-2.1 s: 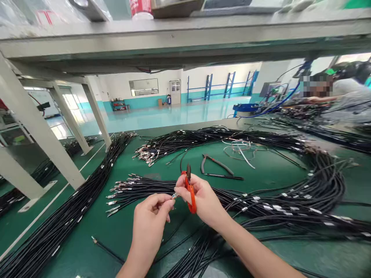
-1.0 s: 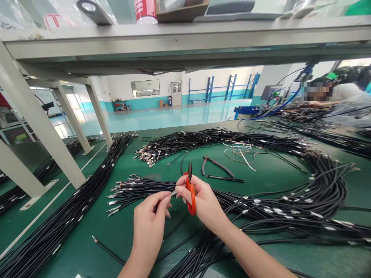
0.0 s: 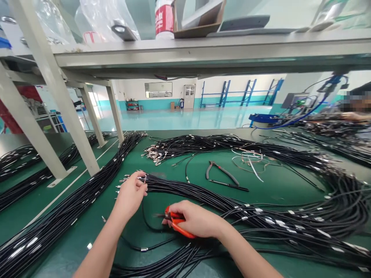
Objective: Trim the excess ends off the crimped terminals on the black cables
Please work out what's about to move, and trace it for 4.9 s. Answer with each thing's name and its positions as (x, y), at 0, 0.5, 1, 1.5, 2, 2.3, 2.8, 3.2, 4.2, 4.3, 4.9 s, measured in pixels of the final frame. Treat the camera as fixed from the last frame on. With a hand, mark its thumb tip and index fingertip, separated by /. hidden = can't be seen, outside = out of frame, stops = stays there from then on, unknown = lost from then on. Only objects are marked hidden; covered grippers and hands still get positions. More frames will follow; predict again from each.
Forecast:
orange-handled scissors: (174, 222) (179, 224) (173, 193) (180, 188) (186, 187) (183, 190) (185, 191) (191, 189) stops
black cable with metal terminal: hidden hidden hidden hidden hidden hidden (158, 187) (173, 221) (170, 216) stops
left hand: (147, 184)/(147, 176) (141, 240)/(147, 251) (140, 245)/(149, 245) (152, 202)/(157, 206) (138, 249)/(149, 245) (151, 234)/(152, 221) (147, 169)/(150, 169) (177, 193)/(180, 194) (171, 192)/(174, 192) stops
right hand: (175, 226)/(172, 233) (175, 227)/(169, 232) (182, 192)/(174, 193) (184, 189)/(179, 190) (183, 188)/(180, 185) (181, 191)/(177, 186) (177, 189)/(179, 188) (179, 184)/(184, 186) (178, 187)/(182, 187) stops

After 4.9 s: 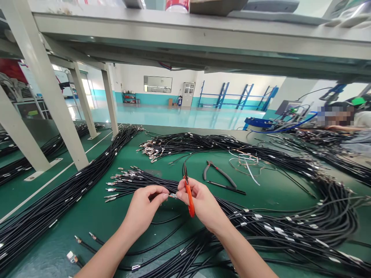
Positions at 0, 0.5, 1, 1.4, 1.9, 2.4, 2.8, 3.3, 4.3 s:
orange-handled scissors: (188, 191) (188, 194) (188, 190) (197, 213) (197, 219) (197, 220) (197, 220) (196, 219) (197, 215)
black cable with metal terminal: (167, 221) (158, 199) (158, 201) (162, 202) (163, 202) (162, 202) (163, 201) (162, 201) (160, 196)
left hand: (167, 194)/(171, 192) (175, 199)/(174, 198) (178, 202)/(176, 206) (182, 211)/(182, 214) (184, 215)/(186, 215) (184, 214)/(184, 217) (184, 214)/(184, 217) (183, 215)/(184, 217) (181, 207)/(178, 211)
right hand: (177, 192)/(180, 188) (175, 190)/(179, 190) (181, 192)/(186, 194) (185, 223)/(196, 214) (185, 230)/(195, 218) (186, 226)/(197, 219) (186, 225)/(197, 219) (186, 223)/(198, 219) (185, 218)/(197, 216)

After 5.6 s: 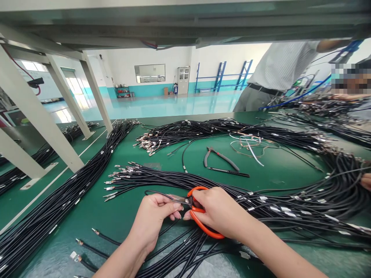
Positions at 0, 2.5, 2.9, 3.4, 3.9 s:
orange-handled scissors: (197, 209) (188, 197) (193, 191) (196, 197) (198, 197)
black cable with metal terminal: (159, 192) (153, 194) (163, 197) (167, 204) (167, 202)
left hand: (181, 204)/(182, 207) (170, 194)/(166, 189) (181, 198)/(181, 192) (185, 201)/(185, 211) (183, 199)/(184, 205)
right hand: (185, 212)/(202, 210) (168, 188)/(176, 193) (174, 183)/(183, 193) (179, 185)/(188, 198) (178, 187)/(190, 198)

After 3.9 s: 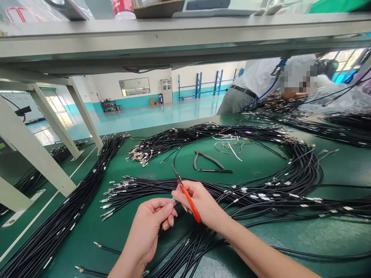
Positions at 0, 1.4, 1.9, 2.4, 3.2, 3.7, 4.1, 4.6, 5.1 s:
orange-handled scissors: (188, 198) (172, 229) (175, 198) (173, 195) (173, 193) (191, 191) (198, 190) (190, 197) (190, 195)
black cable with metal terminal: (162, 207) (123, 241) hidden hidden hidden hidden hidden hidden hidden
black cable with metal terminal: hidden hidden hidden hidden (147, 185) (146, 185) (177, 204) (171, 208) (168, 207)
left hand: (176, 202)/(178, 207) outside/(154, 252) unknown
right hand: (170, 191)/(182, 200) (177, 233)/(173, 243) (177, 202)/(173, 204) (178, 192)/(172, 194) (179, 191)/(173, 192) (177, 184)/(177, 184) (179, 184)/(185, 191) (175, 191)/(177, 197) (175, 190)/(178, 196)

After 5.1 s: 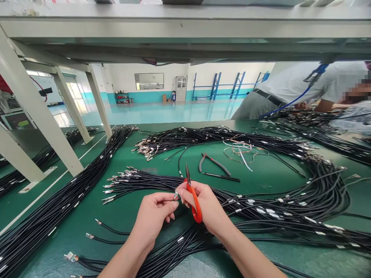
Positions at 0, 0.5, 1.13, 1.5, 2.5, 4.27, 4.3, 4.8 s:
orange-handled scissors: (192, 195) (192, 195) (193, 195) (193, 194) (173, 214) (172, 193) (172, 193) (187, 191)
black cable with metal terminal: (168, 203) (168, 200) (167, 201) (167, 201) (133, 233) hidden hidden hidden
left hand: (180, 201)/(179, 198) (177, 199)/(177, 192) (178, 200)/(178, 193) (178, 199)/(178, 196) (97, 215)/(95, 200) unknown
right hand: (178, 188)/(179, 194) (178, 188)/(179, 193) (177, 189)/(178, 192) (178, 188)/(178, 192) (173, 217)/(175, 222) (173, 202)/(175, 198) (172, 202)/(175, 197) unknown

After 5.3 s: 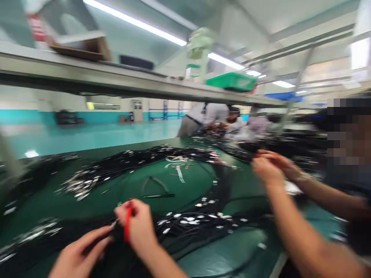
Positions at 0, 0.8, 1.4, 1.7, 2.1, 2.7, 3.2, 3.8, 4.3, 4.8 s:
orange-handled scissors: (128, 220) (110, 232) (118, 225) (115, 228) (114, 229) (117, 224) (117, 224) (116, 226) (116, 226) (113, 230)
black cable with metal terminal: (99, 239) (87, 254) (89, 267) (91, 269) (87, 271) stops
left hand: (112, 238)/(113, 231) (105, 248)/(110, 242) (101, 235)/(106, 245) (100, 240)/(96, 242) (99, 237)/(104, 237) (100, 240)/(103, 236) (98, 239)/(100, 236) (99, 238)/(99, 235) (99, 238)/(102, 236) (98, 239)/(103, 236)
right hand: (112, 209)/(116, 215) (90, 229)/(99, 235) (102, 222)/(107, 228) (100, 226)/(102, 223) (99, 225)/(101, 219) (102, 224)/(104, 219) (103, 225)/(103, 221) (102, 227)/(101, 224) (103, 226)/(103, 224) (98, 231)/(100, 227)

